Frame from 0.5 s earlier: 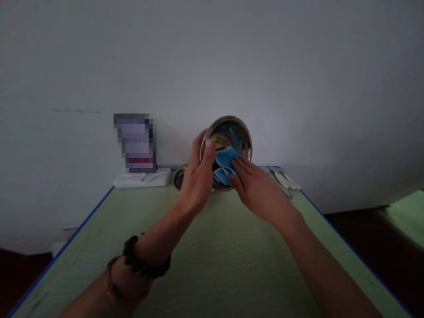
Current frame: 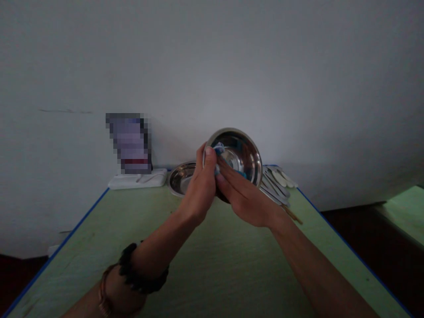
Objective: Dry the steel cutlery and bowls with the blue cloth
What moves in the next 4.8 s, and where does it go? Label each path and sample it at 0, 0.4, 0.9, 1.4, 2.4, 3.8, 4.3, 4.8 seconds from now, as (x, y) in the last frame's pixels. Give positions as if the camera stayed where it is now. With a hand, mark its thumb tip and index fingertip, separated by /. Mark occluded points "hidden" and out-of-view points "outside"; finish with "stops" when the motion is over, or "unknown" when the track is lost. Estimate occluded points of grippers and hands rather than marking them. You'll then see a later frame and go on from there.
steel bowl: (233, 163) (227, 158) (224, 203) (208, 227) (219, 194) (226, 184) (225, 207) (217, 173)
blue cloth: (219, 160) (227, 175) (267, 158) (258, 173) (242, 162) (254, 155) (243, 172) (252, 154)
right hand: (217, 179)/(206, 153) (227, 188)/(223, 181) (279, 142)/(260, 158) (262, 161)/(255, 154) (245, 154)/(239, 168) (251, 151)/(239, 157) (240, 166)/(233, 174) (246, 156)/(234, 165)

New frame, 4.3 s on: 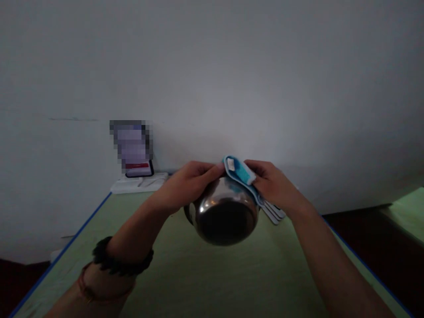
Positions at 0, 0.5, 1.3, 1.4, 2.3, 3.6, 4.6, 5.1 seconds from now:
steel bowl: (223, 210) (216, 177) (219, 171) (219, 171) (220, 170) (216, 162) (222, 170) (229, 149)
blue cloth: (241, 175) (250, 157) (254, 166) (254, 166) (256, 158) (258, 160) (257, 156) (281, 144)
left hand: (226, 170)/(226, 188) (195, 149)/(199, 160) (191, 151)/(195, 160) (190, 152)/(195, 159) (187, 154)/(196, 163) (182, 152)/(196, 146) unknown
right hand: (238, 169)/(232, 177) (245, 159)/(233, 168) (252, 165)/(245, 170) (252, 164)/(245, 169) (255, 163)/(251, 173) (254, 163)/(246, 168) (252, 161)/(249, 167) (288, 144)/(280, 147)

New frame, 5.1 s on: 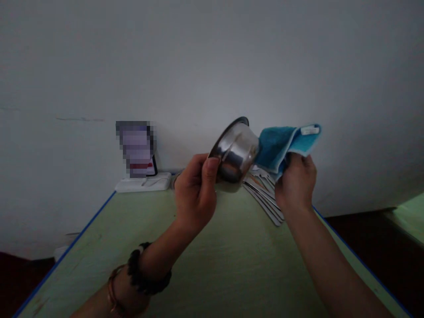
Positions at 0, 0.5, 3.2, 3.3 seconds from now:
steel bowl: (234, 151) hidden (215, 168) (207, 164)
blue cloth: (285, 147) (238, 161) (249, 154) (242, 157)
left hand: (214, 160)/(221, 172) (213, 154)/(213, 185) (181, 139)/(210, 144) (177, 139)/(206, 140)
right hand: (292, 147)/(284, 150) (224, 179)/(224, 154) (254, 163)/(244, 149) (248, 166)/(241, 150)

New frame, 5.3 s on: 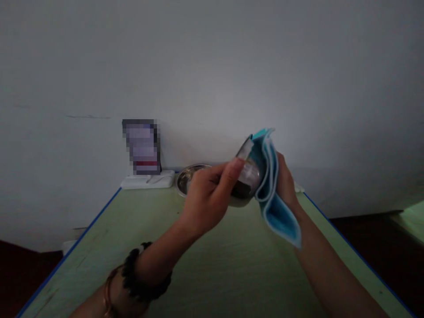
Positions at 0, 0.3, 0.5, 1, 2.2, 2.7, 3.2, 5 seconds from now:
steel bowl: (245, 174) (238, 149) (238, 150) (249, 164) (261, 180) (255, 191) (257, 189) (277, 254)
blue cloth: (272, 184) (272, 187) (273, 189) (275, 195) hidden (291, 186) (288, 181) (348, 202)
left hand: (241, 160)/(242, 190) (219, 147)/(237, 173) (253, 174)/(245, 193) (227, 153)/(244, 185) (263, 211)/(262, 214) (258, 222)/(251, 223) (259, 220)/(251, 222) (242, 222)/(234, 230)

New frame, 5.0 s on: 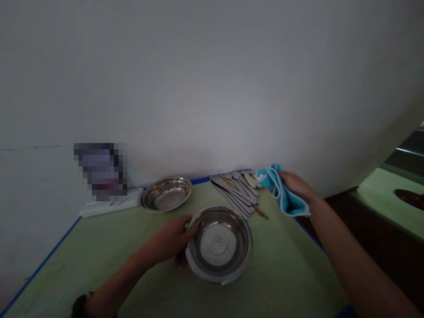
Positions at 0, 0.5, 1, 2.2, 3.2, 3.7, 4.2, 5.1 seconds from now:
steel bowl: (219, 244) (280, 208) (278, 205) (267, 203) stops
steel bowl: (167, 194) (167, 194) (167, 194) (167, 194) (178, 203) (177, 200) (185, 207) (179, 186)
blue cloth: (282, 189) (324, 206) (298, 198) (207, 184) (218, 162) (179, 191) (188, 190) (196, 172)
left hand: (202, 225)/(197, 234) (257, 197)/(256, 197) (263, 196)/(261, 198) (157, 204)/(165, 212) (161, 196)/(157, 205) (156, 188)/(152, 200) (164, 193)/(164, 203) (159, 180)/(166, 171)
right hand: (269, 167)/(268, 182) (310, 176)/(305, 191) (291, 171)/(287, 184) (206, 166)/(202, 172) (219, 146)/(210, 147) (178, 187)/(182, 170) (183, 184)/(198, 180) (194, 174)/(194, 172)

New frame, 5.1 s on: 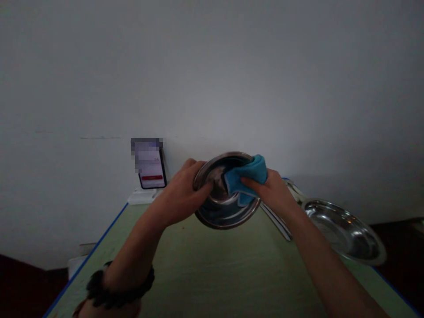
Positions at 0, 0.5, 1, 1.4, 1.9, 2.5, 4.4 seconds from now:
steel bowl: (227, 190) (227, 186) (226, 176) (228, 196) (224, 173) (223, 217) (219, 160)
blue cloth: (246, 177) (249, 168) (249, 169) (249, 171) (241, 179) (238, 178) (262, 177)
left hand: (212, 182)/(217, 173) (218, 166)/(225, 156) (218, 169)/(217, 153) (227, 172)/(237, 158) (210, 165)/(209, 150) (223, 180)/(231, 178) (184, 150)/(200, 158)

